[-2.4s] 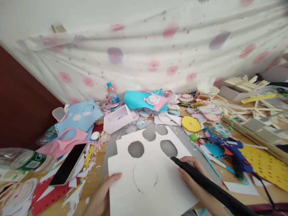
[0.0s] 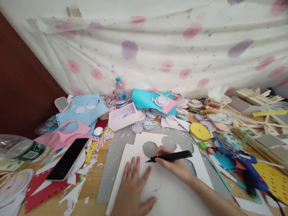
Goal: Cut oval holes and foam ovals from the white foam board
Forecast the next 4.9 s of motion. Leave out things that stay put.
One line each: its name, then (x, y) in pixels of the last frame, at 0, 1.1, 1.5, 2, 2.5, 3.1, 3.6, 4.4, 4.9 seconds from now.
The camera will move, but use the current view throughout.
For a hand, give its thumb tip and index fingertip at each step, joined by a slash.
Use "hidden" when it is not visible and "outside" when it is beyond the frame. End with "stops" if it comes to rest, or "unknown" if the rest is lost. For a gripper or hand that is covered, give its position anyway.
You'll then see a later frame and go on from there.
white foam board with oval holes: (161, 183) (162, 184) (164, 185) (165, 184) (165, 182) (166, 185) (166, 184) (165, 189) (168, 182)
black utility knife: (171, 157) (167, 157) (169, 158) (172, 159) (176, 157) (184, 178) (187, 178) (183, 206) (211, 193)
left hand: (151, 198)/(152, 167) (152, 193)/(151, 166) (152, 193)/(151, 166) (151, 192)/(151, 165) (150, 192)/(151, 165) (151, 189)/(151, 165) (151, 189)/(151, 165) (152, 189)/(150, 164) (143, 186)/(144, 166)
right hand: (155, 158)/(156, 158) (153, 158)/(157, 159) (155, 158)/(159, 160) (157, 157)/(162, 161) (163, 155)/(169, 161) (167, 171)/(157, 170) (170, 171)/(161, 170) (170, 190)/(166, 183) (196, 175)/(191, 162)

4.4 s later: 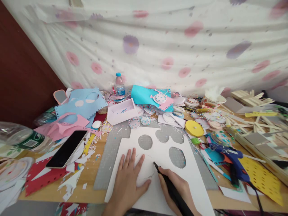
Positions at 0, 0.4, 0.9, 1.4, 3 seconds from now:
white foam board with oval holes: (158, 177) (161, 171) (161, 171) (161, 171) (155, 171)
black utility knife: (173, 192) (199, 182) (181, 167) (184, 158) (184, 158)
left hand: (146, 178)/(145, 156) (138, 175)/(139, 158) unknown
right hand: (162, 178)/(159, 173) (187, 166)/(183, 155) (188, 162)/(176, 151) (168, 174)/(158, 162) (149, 181)/(145, 159)

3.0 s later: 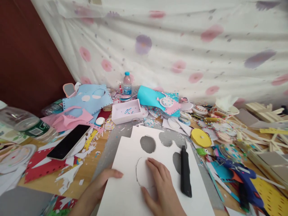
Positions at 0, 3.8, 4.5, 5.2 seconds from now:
white foam board with oval holes: (155, 177) (159, 179) stops
right hand: (147, 187)/(146, 163) (160, 189)/(157, 183) (161, 184)/(157, 186) (162, 182)/(157, 184)

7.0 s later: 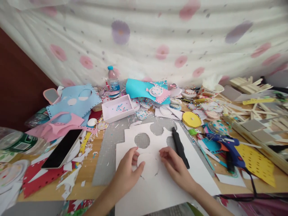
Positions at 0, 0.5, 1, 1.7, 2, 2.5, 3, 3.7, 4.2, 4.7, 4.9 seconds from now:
white foam board with oval holes: (158, 169) (158, 169) (158, 169) (158, 169) (158, 169) (160, 168) (145, 168) (141, 148) stops
black utility knife: (180, 148) (180, 148) (180, 148) (180, 148) (180, 148) (180, 148) (172, 139) hidden hidden (175, 180) (175, 179)
white foam oval: (149, 166) (149, 165) (152, 164) (152, 164) (153, 164) (150, 168) (140, 173) (139, 161) (140, 164) stops
left hand: (142, 162)/(140, 150) (151, 162)/(147, 155) (159, 169)/(154, 158) (164, 164)/(155, 158) (163, 161)/(154, 158) (156, 176)/(152, 161) (144, 179)/(143, 165) (141, 162)/(140, 154) stops
right hand: (165, 158)/(161, 155) (165, 157)/(162, 154) (165, 159)/(161, 154) (166, 157)/(162, 154) (166, 157)/(161, 154) (175, 164)/(168, 159) (179, 153)/(175, 142) unknown

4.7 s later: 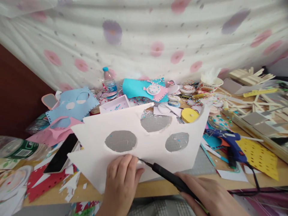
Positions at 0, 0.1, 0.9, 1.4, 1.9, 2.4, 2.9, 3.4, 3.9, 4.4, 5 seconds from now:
white foam board with oval holes: (140, 150) (139, 150) (139, 148) (138, 147) (146, 153) (153, 158) (155, 160) (155, 162) (156, 165) (152, 163) (153, 158)
black utility knife: (173, 179) (173, 179) (173, 178) (172, 177) (217, 159) (165, 137) (168, 134) (167, 133) (168, 133) (171, 135) (166, 140)
white foam oval: (139, 164) (139, 164) (138, 163) (137, 159) (138, 161) (148, 162) (149, 163) (148, 163) (147, 166) (146, 167) (145, 164)
left hand: (139, 164)/(137, 157) (139, 164)/(137, 157) (138, 163)/(136, 156) (138, 161)/(137, 151) (142, 160)/(135, 152) (156, 172)/(147, 156) (158, 171)/(148, 157) (157, 173)/(147, 157) (148, 176)/(147, 157) (148, 173)/(147, 158) (141, 177)/(144, 152)
right hand: (184, 189)/(172, 176) (184, 190)/(173, 178) (185, 188)/(174, 179) (184, 184)/(175, 184) (217, 178)/(214, 156) (165, 145)/(163, 142) (166, 142)/(164, 140) (167, 144)/(164, 141) (167, 145)/(164, 142) (167, 144)/(165, 141) (168, 147)/(170, 134)

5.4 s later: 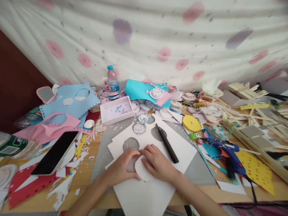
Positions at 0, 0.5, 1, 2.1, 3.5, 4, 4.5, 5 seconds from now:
white foam board with oval holes: (153, 163) (155, 163) (156, 165) (157, 167) (155, 153) stops
black utility knife: (167, 144) (167, 144) (167, 144) (167, 144) (164, 137) (163, 126) (151, 143) (144, 145)
white foam oval: (144, 169) (148, 171) (149, 171) (150, 171) (126, 139) (130, 132) stops
left hand: (140, 178)/(140, 155) (146, 195)/(138, 149) (145, 192)/(138, 149) (146, 193)/(139, 150) (129, 129)/(129, 136) (138, 129)/(135, 133) (136, 128)/(134, 131) (136, 126)/(135, 132)
right hand: (144, 160)/(139, 156) (137, 159)/(146, 160) (137, 158)/(146, 160) (142, 151)/(152, 159) (159, 140)/(160, 138) (166, 131)/(164, 131) (151, 144)/(147, 136) (148, 146)/(144, 139)

